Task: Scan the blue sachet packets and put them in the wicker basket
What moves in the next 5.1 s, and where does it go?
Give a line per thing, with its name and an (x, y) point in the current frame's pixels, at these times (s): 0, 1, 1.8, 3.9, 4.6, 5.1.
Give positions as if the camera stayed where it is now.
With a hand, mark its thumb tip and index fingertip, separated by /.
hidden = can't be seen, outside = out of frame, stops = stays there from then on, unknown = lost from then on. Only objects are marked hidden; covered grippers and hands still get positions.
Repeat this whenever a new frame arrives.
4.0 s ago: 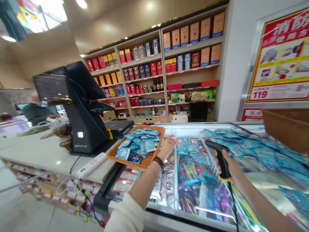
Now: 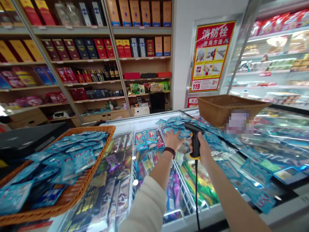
black and yellow barcode scanner: (195, 137) (169, 147) (150, 157) (162, 151) (158, 155) (157, 157)
blue sachet packet: (178, 134) (136, 138) (129, 138) (139, 142) (135, 141) (135, 141)
left hand: (184, 138)/(179, 131) (134, 139)/(131, 142) (128, 140)/(127, 143) (141, 143)/(138, 142) (136, 142)/(135, 145) (136, 140)/(136, 144)
right hand: (197, 131)/(190, 137) (166, 140)/(167, 150) (144, 155)/(149, 161) (159, 145)/(159, 152) (155, 151)/(157, 157) (152, 152)/(156, 159)

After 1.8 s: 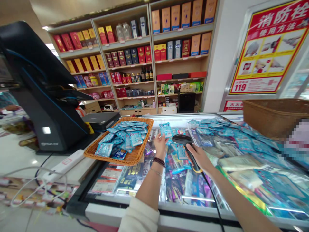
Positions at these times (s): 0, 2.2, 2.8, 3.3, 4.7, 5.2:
black and yellow barcode scanner: (188, 148) (198, 146) (195, 148) (195, 149) (204, 142) (207, 143)
blue sachet packet: (166, 130) (174, 135) (172, 133) (172, 133) (136, 138) (136, 138)
left hand: (165, 131)/(163, 134) (176, 136)/(173, 135) (173, 134)/(171, 136) (172, 133)/(171, 136) (161, 130)/(156, 125) (186, 140)/(181, 134)
right hand: (184, 144)/(186, 152) (197, 140)/(195, 147) (193, 143)/(193, 150) (192, 143)/(193, 151) (203, 135)/(203, 144) (207, 135)/(204, 145)

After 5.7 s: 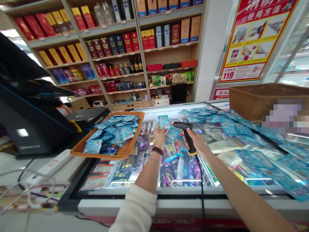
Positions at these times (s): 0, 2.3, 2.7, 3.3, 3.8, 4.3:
black and yellow barcode scanner: (187, 134) (189, 135) (194, 132) (189, 134) (187, 136) (187, 137)
blue sachet packet: (164, 122) (124, 125) hidden hidden hidden hidden
blue sachet packet: hidden hidden (167, 132) (168, 126) (164, 125) (164, 125)
left hand: (166, 124)/(163, 125) (126, 119)/(121, 118) (170, 134)/(167, 129) (167, 128)/(164, 126) (164, 127)/(163, 126) (164, 126)/(162, 126)
right hand: (185, 127)/(185, 136) (186, 128)/(189, 136) (193, 124)/(193, 134) (186, 127)/(186, 136) (184, 127)/(184, 137) (183, 128)/(183, 138)

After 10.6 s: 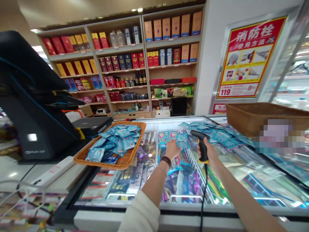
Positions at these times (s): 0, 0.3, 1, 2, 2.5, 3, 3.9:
black and yellow barcode scanner: (201, 144) (197, 145) (192, 148) (191, 148) (200, 145) (209, 141) (198, 144)
blue sachet packet: (181, 140) (177, 140) (168, 135) (156, 129) (119, 133) hidden hidden
left hand: (183, 147)/(179, 142) (179, 142)/(174, 142) (169, 134)/(168, 141) (156, 128)/(155, 133) (123, 130)/(119, 129) (169, 140)/(167, 136) (176, 134)/(174, 135)
right hand: (202, 135)/(198, 142) (197, 137)/(194, 145) (189, 139)/(189, 149) (189, 140)/(191, 152) unknown

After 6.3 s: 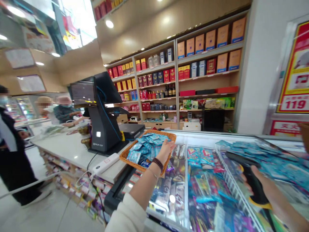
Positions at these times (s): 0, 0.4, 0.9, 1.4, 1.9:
black and yellow barcode scanner: hidden (296, 181) (290, 179) (276, 177) (224, 172)
blue sachet packet: hidden hidden (238, 157) (213, 162) (194, 155)
left hand: (173, 142)/(168, 137) (216, 160)/(214, 153) (249, 158)/(248, 154) (217, 165)/(209, 162) (195, 155)/(192, 150)

